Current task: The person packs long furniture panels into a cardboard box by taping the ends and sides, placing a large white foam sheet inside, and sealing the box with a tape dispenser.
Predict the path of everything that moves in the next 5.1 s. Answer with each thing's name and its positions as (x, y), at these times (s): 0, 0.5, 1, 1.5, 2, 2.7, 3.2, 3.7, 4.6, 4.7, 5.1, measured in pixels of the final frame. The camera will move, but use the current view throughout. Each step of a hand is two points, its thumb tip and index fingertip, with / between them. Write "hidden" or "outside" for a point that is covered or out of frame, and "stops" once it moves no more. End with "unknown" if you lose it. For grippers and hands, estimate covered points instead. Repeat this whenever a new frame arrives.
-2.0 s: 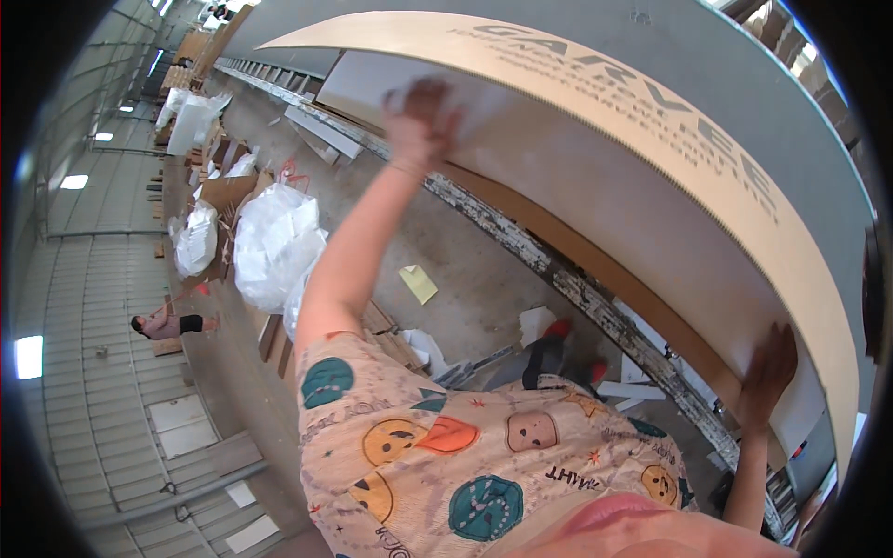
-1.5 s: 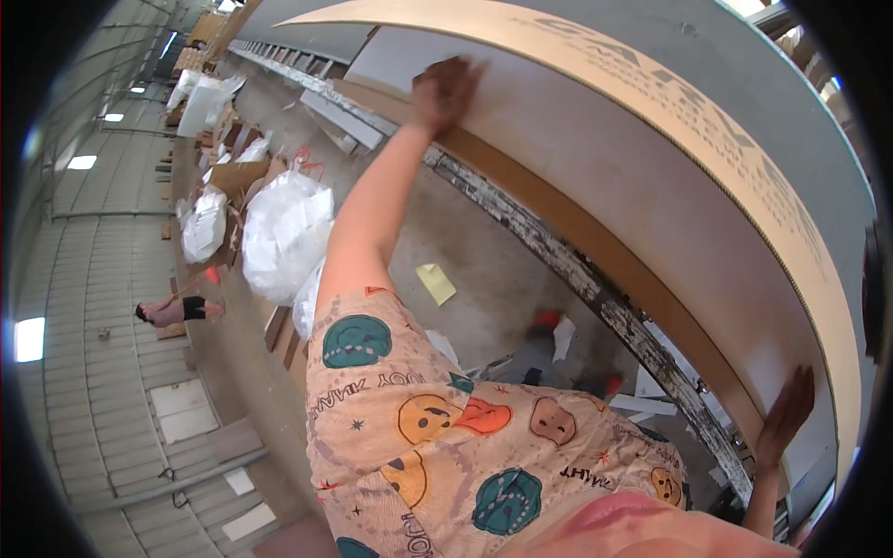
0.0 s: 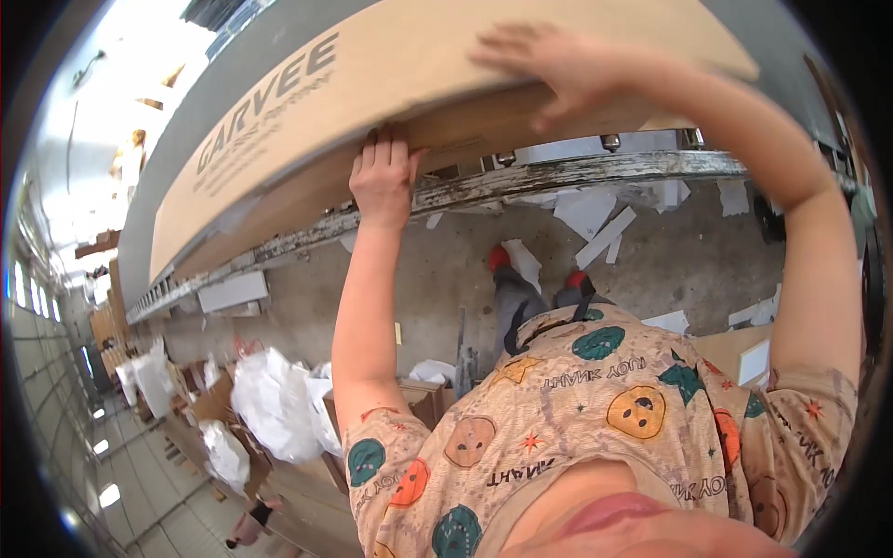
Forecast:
long GARVEE cardboard box: (384, 84) (365, 101) (375, 92) (369, 98) (388, 81) (383, 83) (342, 101) (341, 112) (343, 102) (352, 102) (310, 128)
blue and orange tape dispenser: hidden (676, 100) hidden hidden hidden (638, 119) (537, 107) (481, 96) (501, 185) (507, 182) (449, 265)
left hand: (424, 151)/(405, 131) (494, 132)/(476, 92) (494, 141)/(476, 104) (478, 133)/(466, 106) (498, 134)/(490, 87) (480, 131)/(472, 89) (502, 129)/(516, 99) (485, 126)/(489, 102) (503, 124)/(513, 52) (510, 124)/(506, 53) (294, 195)/(269, 171)
right hand: (538, 93)/(491, 48) (531, 118)/(487, 81) (480, 22)/outside outside (601, 42)/(588, 39) (647, 127)/(646, 127) (615, 91)/(624, 67) (480, 66)/(533, 62) (496, 167)/(513, 147) (502, 161)/(519, 146) (470, 247)/(490, 213)

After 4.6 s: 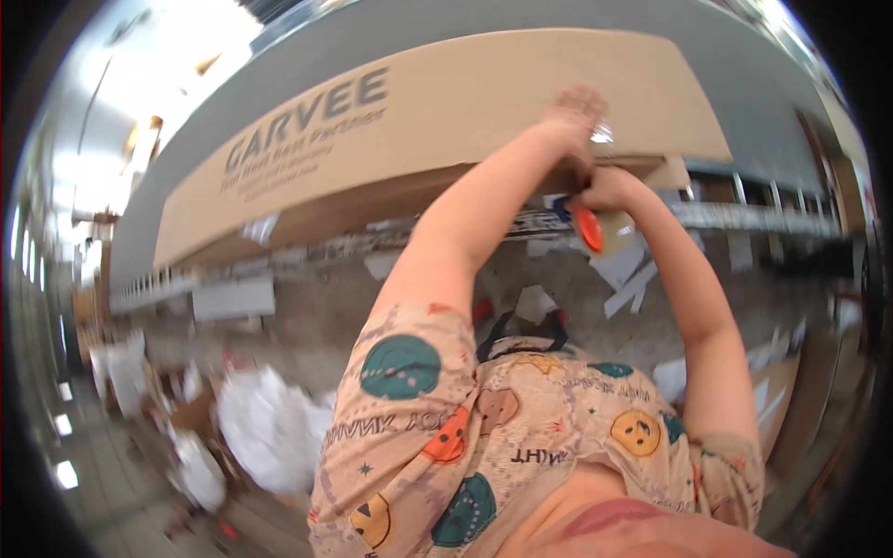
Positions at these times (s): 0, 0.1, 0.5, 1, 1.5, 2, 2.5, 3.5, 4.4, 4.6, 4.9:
long GARVEE cardboard box: (426, 112) (436, 113) (391, 128) (350, 131) (311, 156) (301, 166) (287, 171) (317, 153) (300, 155) (293, 157) (288, 159)
blue and orange tape dispenser: (592, 226) (597, 224) (540, 298) (316, 202) (459, 41) (322, 119) (322, 119) (322, 119) (322, 119) (318, 119) (313, 136)
left hand: (584, 167)/(602, 101) (591, 169)/(598, 100) (349, 200)/(329, 167) (352, 199)/(339, 174) (295, 222)/(279, 214) (291, 226)/(274, 229) (275, 230)/(259, 223) (296, 218)/(280, 198) (308, 219)/(290, 189) stops
right hand: (575, 208)/(586, 191) (582, 203)/(592, 191) (548, 283)/(564, 252) (336, 165)/(363, 148) (477, 27)/(488, 26) (327, 186)/(305, 162) (310, 209)/(285, 179) (294, 94)/(311, 72) (469, 44)/(503, 41) (432, 74)/(468, 101) (431, 99)/(464, 92)

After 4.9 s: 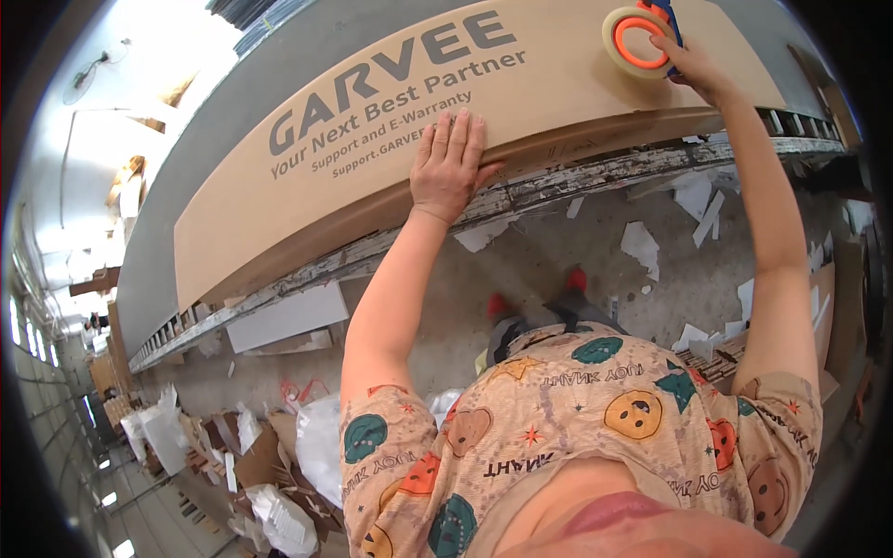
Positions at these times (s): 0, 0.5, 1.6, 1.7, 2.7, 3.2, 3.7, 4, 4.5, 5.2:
long GARVEE cardboard box: (453, 91) (451, 92) (436, 100) (421, 104) (347, 163) (336, 161) (336, 161) (336, 161) (336, 161) (308, 170)
blue and orange tape dispenser: (640, 39) (435, 99) (519, 237) (509, 248) (353, 352) (354, 355) (371, 365) (372, 373) (304, 357) (251, 211)
left hand: (499, 164)/(479, 122) (501, 160)/(499, 128) (450, 174)/(434, 114) (413, 189)/(389, 135) (312, 236)/(295, 220) (311, 290)/(297, 271) (349, 328)/(339, 316) (345, 332)/(340, 323) (267, 296)/(256, 286) (252, 277)/(226, 263)
right hand: (652, 40)/(654, 40) outside (526, 204)/(539, 187) (521, 215)/(536, 197) (378, 330)/(399, 316) (411, 319)/(386, 312) (410, 321)/(379, 319) (408, 337)/(384, 332) (339, 324)/(328, 311) (275, 125)/(270, 81)

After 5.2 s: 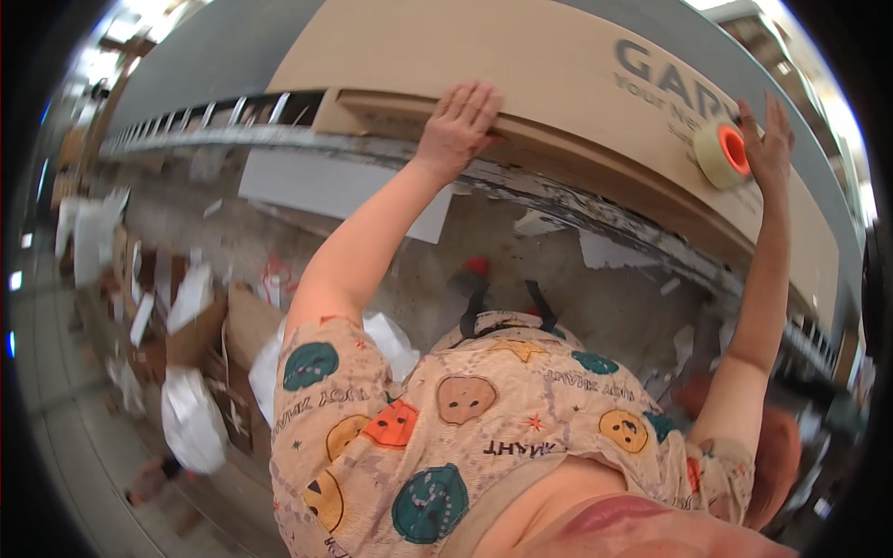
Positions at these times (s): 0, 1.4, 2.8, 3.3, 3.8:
long GARVEE cardboard box: (649, 119) (574, 122) (582, 96) (573, 71) (573, 71)
blue and orange tape dispenser: (726, 153) (589, 73) (646, 115) (595, 98) (461, 72)
left hand: (503, 135)/(507, 91) (433, 103)/(407, 112) (484, 135)/(498, 96) (568, 98)/(555, 104) (547, 38)/(548, 77)
right hand: (745, 113)/(769, 95) (520, 25)/(542, 10) (657, 141)/(647, 141) (633, 155)/(631, 146) (520, 125)/(589, 97)

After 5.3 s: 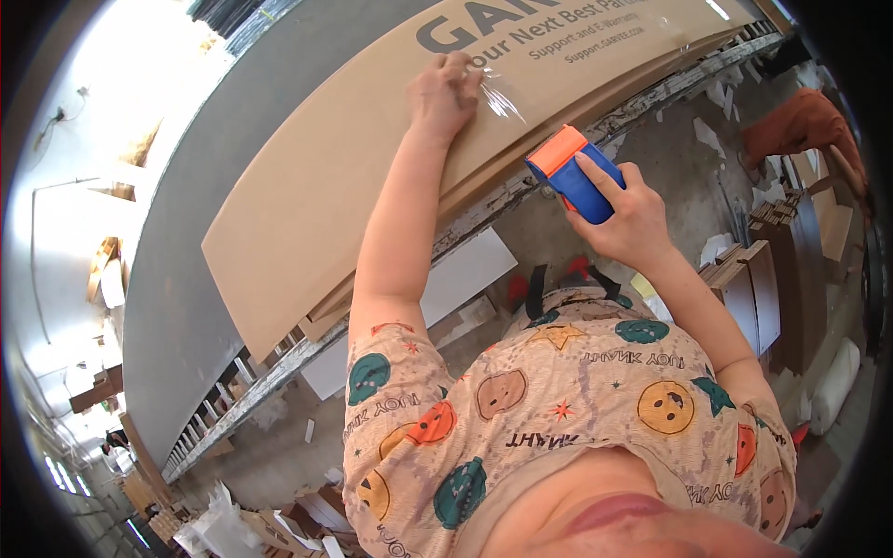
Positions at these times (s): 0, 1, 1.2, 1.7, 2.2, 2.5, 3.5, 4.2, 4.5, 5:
long GARVEE cardboard box: (502, 70) (464, 106) (457, 109) (460, 90) (418, 119) (433, 114) (422, 117) (361, 173) (355, 210) (369, 170)
blue and orange tape dispenser: (579, 176) (653, 269) (651, 277) (561, 127) (428, 186) (520, 294) (485, 257) (309, 433) (249, 414) (331, 396)
left hand: (474, 73)/(474, 66) (470, 185)/(453, 130) (459, 191)/(446, 141) (460, 184)/(454, 156) (459, 198)/(455, 178) (446, 209)/(445, 188) (365, 82)/(323, 77) (303, 328)/(267, 314) (290, 334)/(272, 321) (316, 311)/(277, 282)
right hand: (578, 214)/(581, 156) (666, 239)/(637, 246) (663, 262)/(641, 260) outside (422, 130)/(452, 97) (529, 279)/(540, 228) (467, 260)/(476, 227) (331, 368)/(345, 331) (258, 335)/(268, 304) (335, 362)/(354, 332)

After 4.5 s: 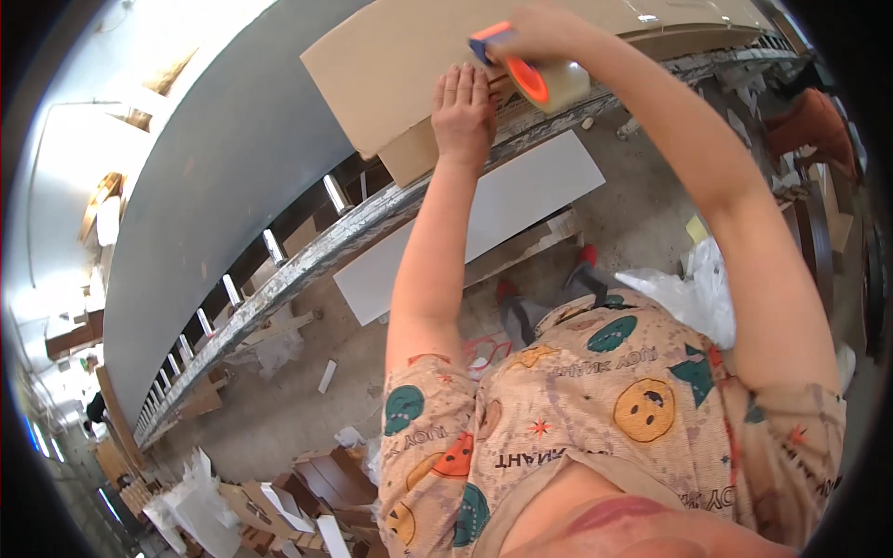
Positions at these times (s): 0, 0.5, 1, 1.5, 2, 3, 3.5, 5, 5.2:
long GARVEE cardboard box: (593, 21) (579, 14) (592, 1) (592, 1) (600, 4) outside (561, 15) (683, 28) (684, 23)
blue and orange tape dispenser: (537, 73) (580, 144) (733, 86) (631, 55) (478, 105) hidden hidden (746, 30) (746, 30)
left hand: (499, 93)/(487, 68) (516, 95)/(497, 42) (649, 69)/(666, 85) (423, 97)/(419, 108) (421, 114)/(344, 119) (746, 35)/(739, 18) (746, 30)/(743, 19) (728, 69)/(711, 80) (737, 63)/(718, 73)
right hand: (507, 46)/(523, 30) (548, 140)/(556, 128) (722, 117)/(689, 71) (628, 74)/(587, 40) (548, 120)/(523, 115) (771, 51)/(761, 38) unknown

